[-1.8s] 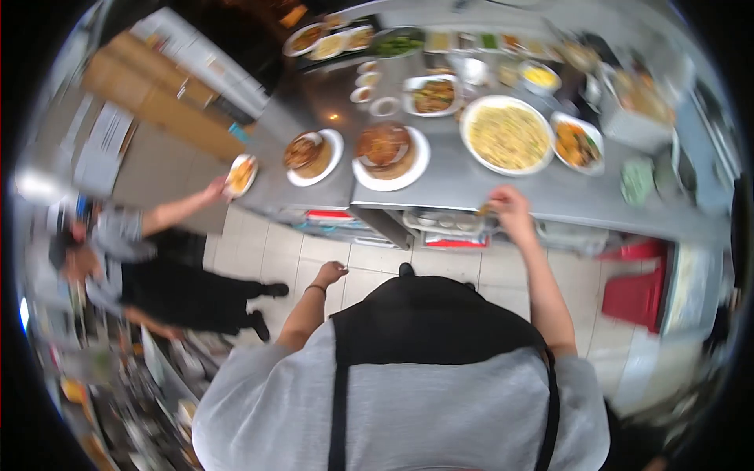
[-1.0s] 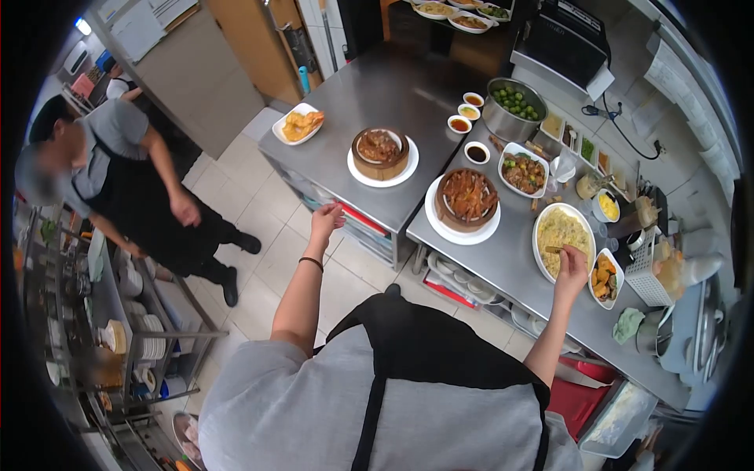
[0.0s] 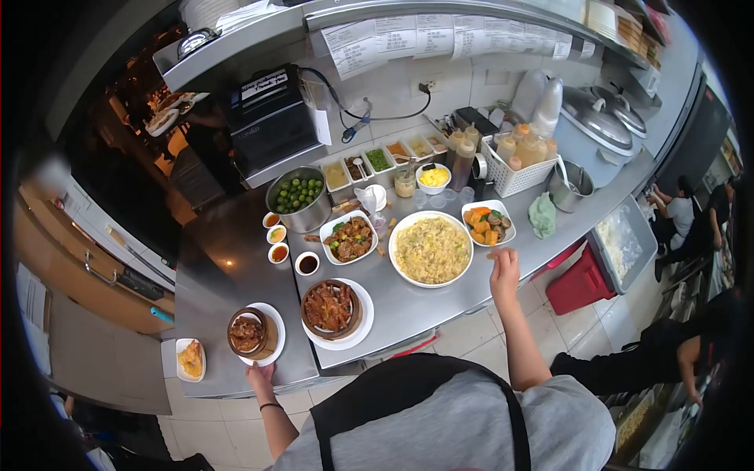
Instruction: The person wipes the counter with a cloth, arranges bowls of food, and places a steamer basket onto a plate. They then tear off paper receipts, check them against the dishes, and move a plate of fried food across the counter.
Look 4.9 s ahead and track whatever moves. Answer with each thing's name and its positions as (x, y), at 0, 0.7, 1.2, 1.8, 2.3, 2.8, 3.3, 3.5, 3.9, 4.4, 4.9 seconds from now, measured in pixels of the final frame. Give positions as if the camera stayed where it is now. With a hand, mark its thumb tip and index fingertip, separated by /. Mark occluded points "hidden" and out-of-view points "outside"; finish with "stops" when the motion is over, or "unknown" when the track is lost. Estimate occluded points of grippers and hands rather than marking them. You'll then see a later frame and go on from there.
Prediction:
small bamboo steamer basket on a white plate: (253, 333) (254, 334) (253, 333) (254, 333) (254, 334) (253, 333) (254, 334) (254, 333) (256, 332) (253, 335) (225, 306)
wooden clothespin: (491, 256) hidden hidden hidden hidden hidden hidden hidden (377, 247) (277, 288) (228, 276)
left hand: (253, 358)/(254, 356) (253, 358)/(254, 357) (253, 358)/(255, 356) (254, 357)/(255, 355) (254, 358)/(255, 356) (253, 358)/(254, 356) (253, 358)/(255, 355) (253, 357)/(255, 354) (253, 357)/(255, 357) (251, 359)/(250, 358) (228, 327)/(226, 327)
right hand: (499, 255)/(497, 250) (492, 264)/(491, 258) (492, 268)/(492, 263) (486, 275)/(487, 273) (491, 274)/(492, 271) (489, 276)/(489, 273) (483, 269)/(485, 265) (467, 257)/(457, 254) (390, 240)/(385, 235) (273, 278)/(272, 277) (255, 262)/(254, 255)

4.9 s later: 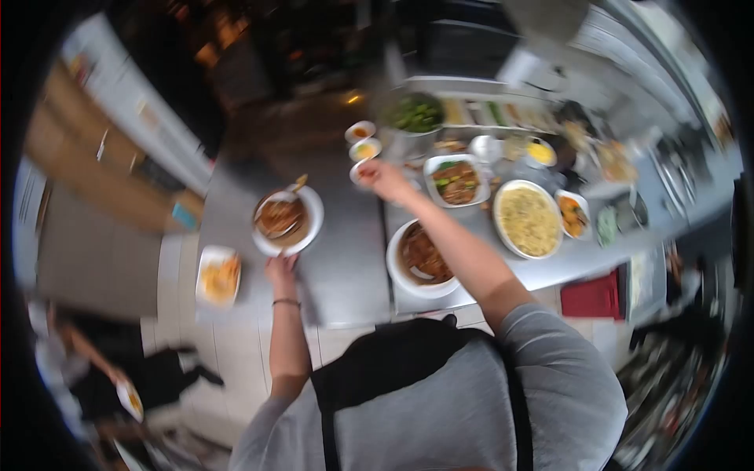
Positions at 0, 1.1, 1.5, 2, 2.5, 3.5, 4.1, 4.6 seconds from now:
small bamboo steamer basket on a white plate: (285, 219) (262, 174) stops
white square plate of fried shrimp: (219, 276) (219, 276) (219, 276) (219, 276) (220, 277) (414, 202) (589, 233) (615, 267)
green cloth: (607, 225) (607, 225) (607, 225) (607, 225) (607, 225) (604, 223) (600, 267) (605, 256)
wooden clothespin: (298, 184) (271, 146) stops
left hand: (283, 245)/(279, 244) (368, 252)/(364, 249) (375, 272)/(369, 268) (283, 304)/(283, 302) (224, 295)/(222, 288) (401, 238)/(396, 218) (562, 230)/(563, 222) (587, 262)/(590, 257)
right hand: (362, 177)/(359, 168) (648, 88)/(656, 70) (641, 90)/(640, 76) (571, 182)/(570, 172) (580, 204)/(582, 198) (601, 220)/(607, 214) (615, 260)/(612, 256) (615, 274)/(609, 261)

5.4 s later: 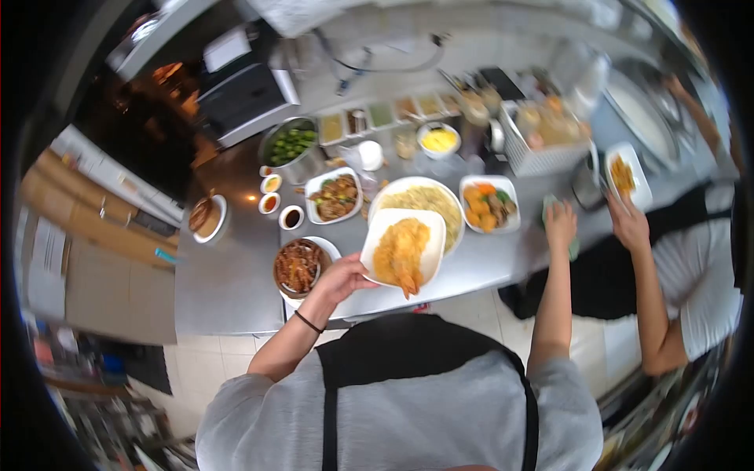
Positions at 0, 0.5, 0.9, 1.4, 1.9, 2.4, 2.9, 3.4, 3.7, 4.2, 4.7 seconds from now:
white square plate of fried shrimp: (404, 248) (382, 252) (429, 247) (504, 246) (528, 197) stops
white paper receipt: (226, 48) (226, 48) (226, 48) (226, 48) (226, 48) (223, 45) (204, 66) (277, 203) (395, 175) (619, 32) (636, 15)
white paper receipt: hidden hidden hidden hidden hidden (216, 38) (204, 70) (278, 207) (307, 158) (405, 190) (481, 169)
left hand: (367, 266)/(379, 252) (347, 273)/(359, 257) (390, 259)/(405, 241) (463, 236)/(467, 225) (361, 207)/(369, 198) (193, 58)/(196, 55) (184, 74)/(186, 70) (251, 207)/(317, 186) (297, 143)/(319, 133) (415, 195)/(409, 179) (493, 181)/(488, 163)
right hand: (550, 204)/(557, 201) (517, 217)/(509, 201) (518, 217)/(522, 201) (537, 256)/(529, 246) (547, 212)/(545, 207) (551, 215)/(556, 209) (441, 186)/(446, 166) (284, 197)/(280, 160) (427, 178)/(408, 155) (624, 41)/(623, 26) (568, 128)/(563, 109)

